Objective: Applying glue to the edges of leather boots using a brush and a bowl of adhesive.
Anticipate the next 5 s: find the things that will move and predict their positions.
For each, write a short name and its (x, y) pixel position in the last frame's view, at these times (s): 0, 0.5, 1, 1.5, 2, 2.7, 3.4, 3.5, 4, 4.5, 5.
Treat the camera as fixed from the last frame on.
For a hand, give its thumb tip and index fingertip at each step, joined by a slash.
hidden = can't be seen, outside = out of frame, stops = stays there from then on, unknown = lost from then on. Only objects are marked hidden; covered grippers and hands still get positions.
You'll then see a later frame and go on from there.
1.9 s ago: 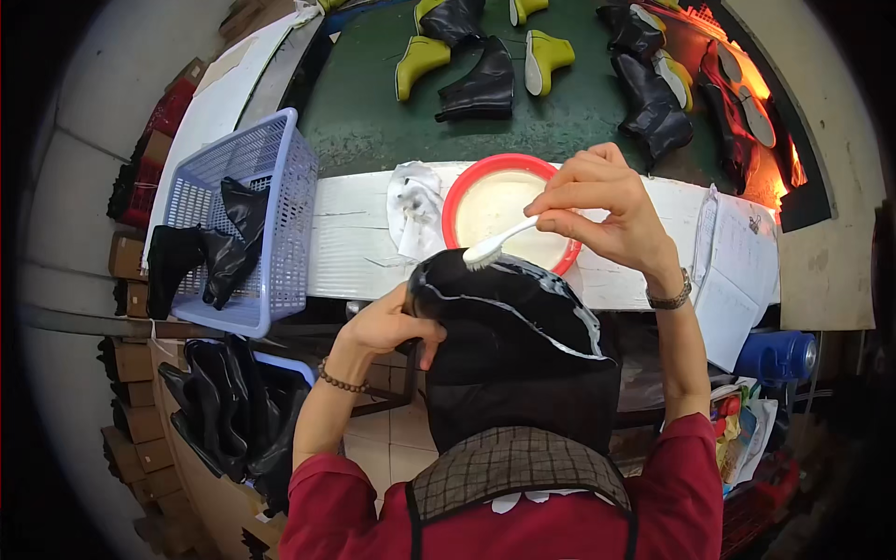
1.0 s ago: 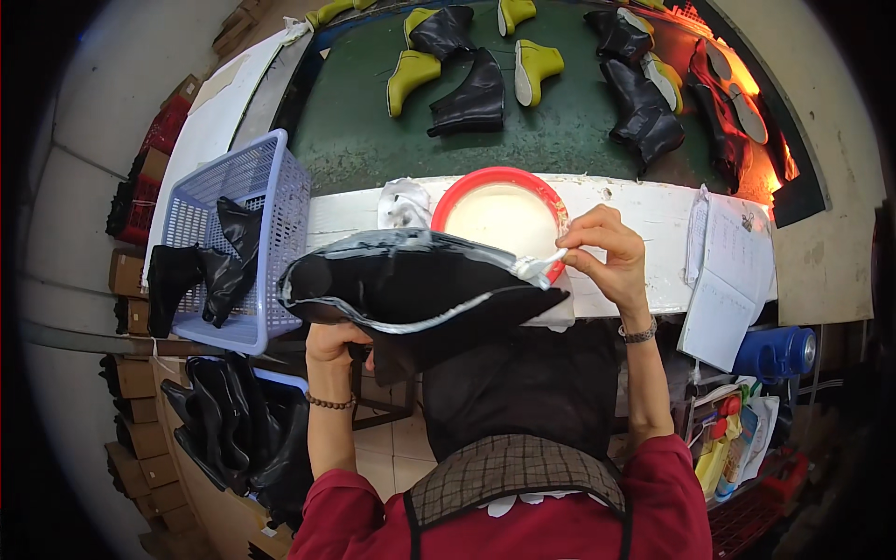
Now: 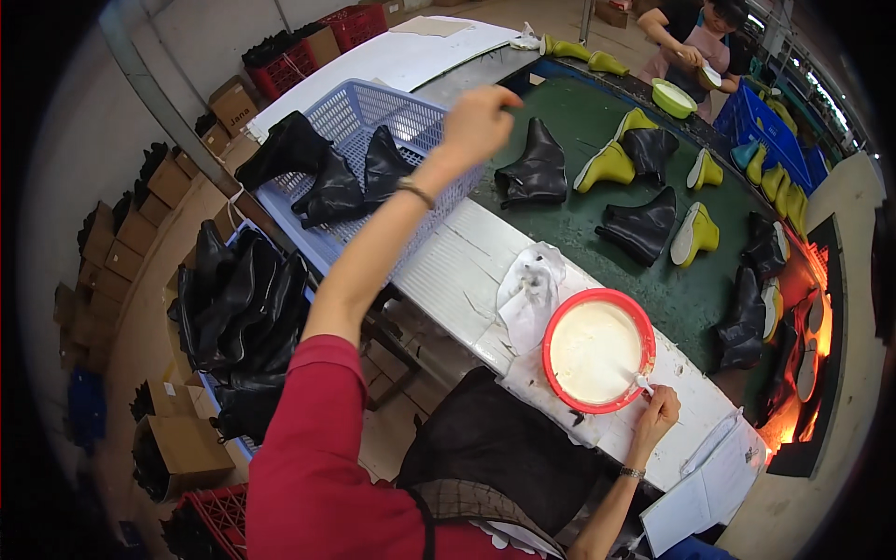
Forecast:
white and purple toothbrush: (644, 384) (631, 372) (632, 373) (635, 371) (630, 369) (634, 378) (624, 381) (625, 381) (638, 374) (661, 401) (661, 401)
black leather boot upper: (385, 162) (364, 151) (412, 92) (498, 243) (468, 264) (496, 311) (530, 390) (545, 374) (569, 315) (597, 302) (611, 302)
left hand: (503, 121)/(510, 108) (400, 167)/(397, 167) (375, 169)/(355, 131) (444, 254)/(423, 215) (481, 251)/(475, 186) (488, 319)/(496, 287) (537, 395)/(540, 374) (542, 376)/(548, 355) (549, 290)/(550, 272) (546, 281)/(577, 225) (534, 374)/(570, 265)
right hand: (659, 386)/(649, 392) (646, 376)/(639, 387) (635, 368)/(628, 385) (637, 367)/(628, 382) (634, 367)/(630, 384) (638, 385)/(648, 389) (632, 388)/(643, 374) (628, 389)/(639, 377) (637, 382)/(644, 375) (529, 382)/(611, 309) (541, 365)/(556, 361)

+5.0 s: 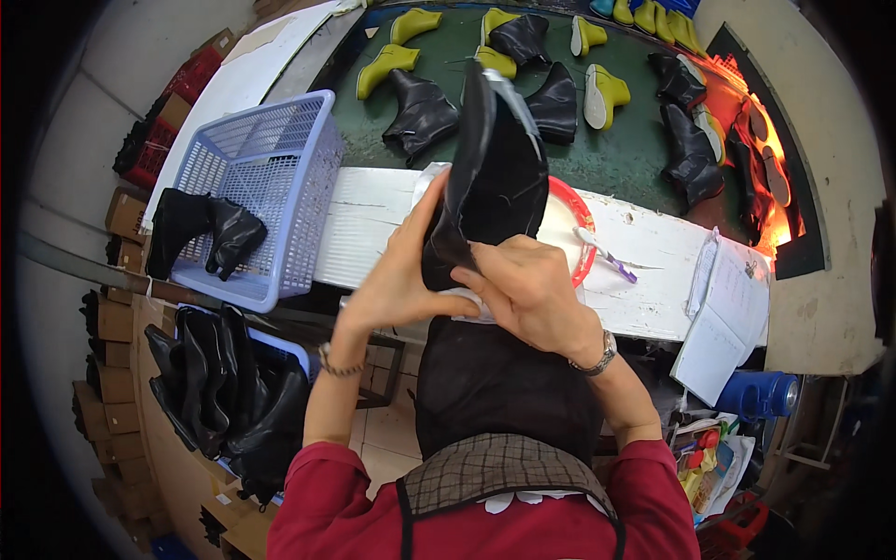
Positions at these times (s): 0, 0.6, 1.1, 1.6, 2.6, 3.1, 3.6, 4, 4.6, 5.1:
white and purple toothbrush: (605, 253) (600, 249) (589, 257) (598, 204) (553, 280) (586, 242) (593, 259) (561, 237) (528, 208) (594, 253)
black leather boot upper: (490, 182) (421, 203) (461, 202) (515, 227) (481, 172) (424, 246) (422, 256) (489, 312) (506, 304) (417, 84)
left hand: (470, 291)/(443, 172) (427, 268)/(377, 201) (442, 273)/(415, 197) (461, 305)/(463, 235) (465, 237)/(426, 168) (370, 315)/(396, 281) (356, 326)/(392, 278) (403, 347)/(436, 327) (428, 358)/(470, 340) (406, 119)/(404, 111)
right hand: (462, 279)/(473, 267) (614, 268)/(614, 243) (602, 269)/(604, 257) (612, 224)/(615, 210) (569, 290)/(570, 274) (599, 257)/(602, 247) (604, 260)/(606, 245) (583, 240)/(580, 225) (552, 208)/(548, 193) (607, 246)/(599, 255)

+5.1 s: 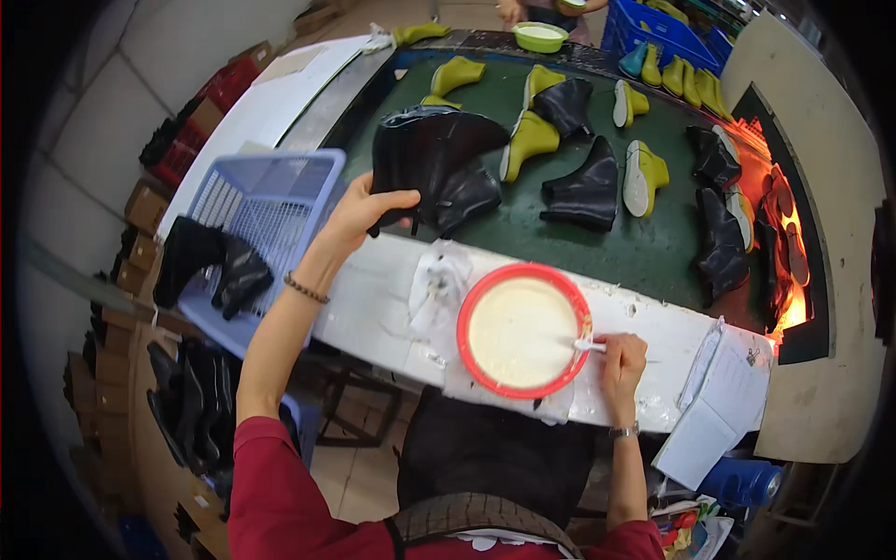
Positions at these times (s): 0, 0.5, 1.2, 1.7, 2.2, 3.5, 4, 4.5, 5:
white and purple toothbrush: (594, 346) (587, 368) (607, 330) (603, 334) (606, 346) stops
black leather boot upper: (431, 157) (480, 94) hidden hidden hidden hidden hidden hidden hidden
left hand: (416, 195)/(416, 184) (457, 92)/(444, 94) (454, 376)/(458, 358) outside (449, 511)/(465, 506) (482, 479)/(481, 468) (449, 470)/(459, 457) (477, 500)/(490, 484) (470, 510)/(482, 502)
right hand: (609, 339)/(600, 346) (603, 349)/(597, 358) (627, 329)/(611, 322) (620, 332)/(614, 323) (613, 459)/(623, 461) (500, 490)/(513, 480) (465, 474)/(475, 461) (496, 464)/(500, 457) (494, 462)/(492, 453)

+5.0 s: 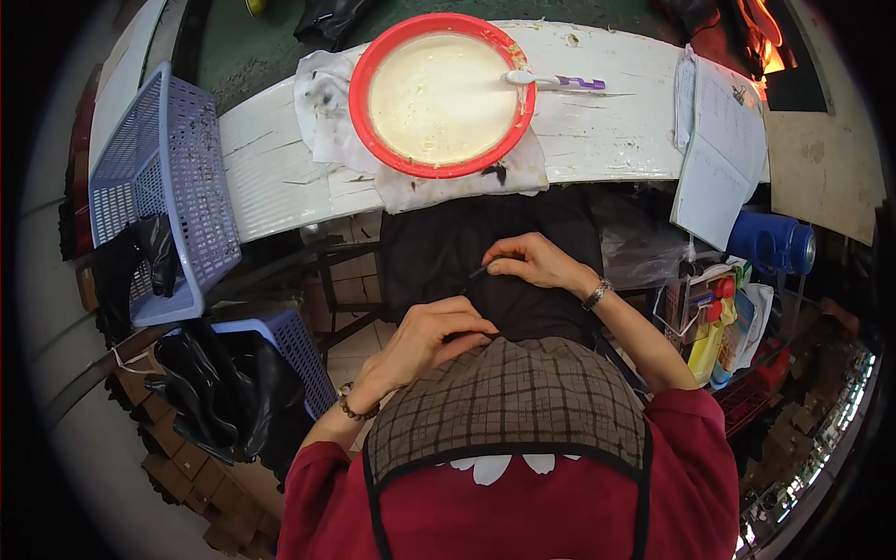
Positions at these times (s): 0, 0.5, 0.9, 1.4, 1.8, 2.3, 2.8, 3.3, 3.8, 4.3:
left hand: (482, 338)/(491, 323) (461, 306)/(462, 288) (426, 308)/(428, 298) (416, 315)/(417, 306) (466, 342)/(493, 316) (480, 272)/(494, 257) (462, 299)/(495, 276) (458, 298)/(480, 278) (235, 92)/(245, 80) (265, 149)/(271, 119)
right hand: (488, 269)/(482, 259) (601, 322)/(607, 305) (589, 307)/(598, 299) (600, 297)/(594, 293) (587, 263)/(584, 258) (563, 356)/(564, 346) (608, 286)/(611, 285) (574, 47)/(570, 47) (607, 51)/(582, 62) (607, 54)/(581, 67)

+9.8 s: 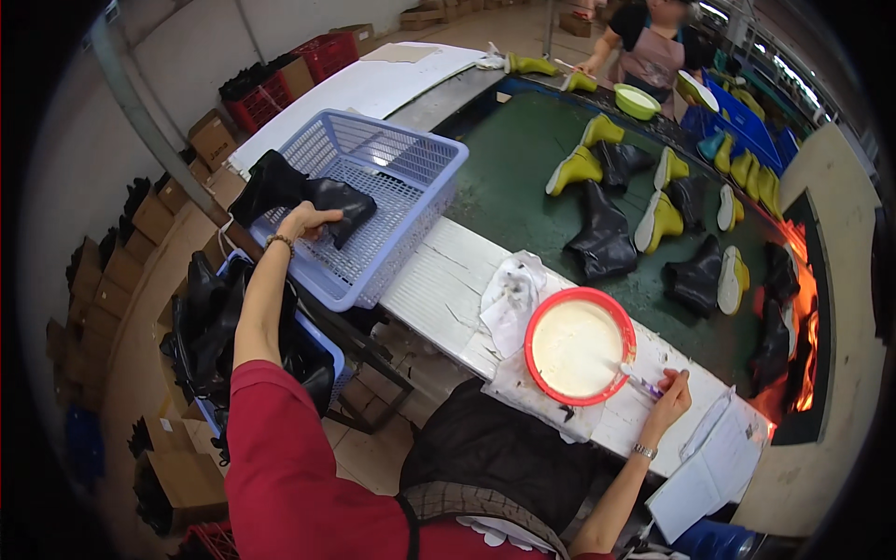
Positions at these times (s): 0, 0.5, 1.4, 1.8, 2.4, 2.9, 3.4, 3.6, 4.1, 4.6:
white and purple toothbrush: (641, 382) (641, 382) (639, 382) (632, 380) (703, 283) (712, 262) (626, 366) (626, 367) (617, 361) (600, 329)
black leather boot upper: (340, 209) (493, 352) (506, 413) (492, 392) (493, 394) (482, 392) (509, 387) (527, 385) (543, 381) (539, 374)
left hand: (341, 215)/(320, 228) (419, 330)/(444, 310) (482, 415)/(496, 395) (477, 394)/(484, 372) (481, 401)/(491, 377) (468, 401)/(483, 371) (492, 392)/(495, 363) (515, 387)/(516, 361) (531, 378)/(538, 349) (520, 370)/(533, 343)
right hand: (686, 372)/(664, 375) (628, 369)/(664, 327) (659, 390)/(661, 388) (636, 392)/(641, 382) (695, 305)/(733, 279) (710, 284)/(728, 260) (630, 373)/(637, 371) (635, 376)/(640, 373) (625, 372)/(632, 360) (615, 340)/(618, 331)

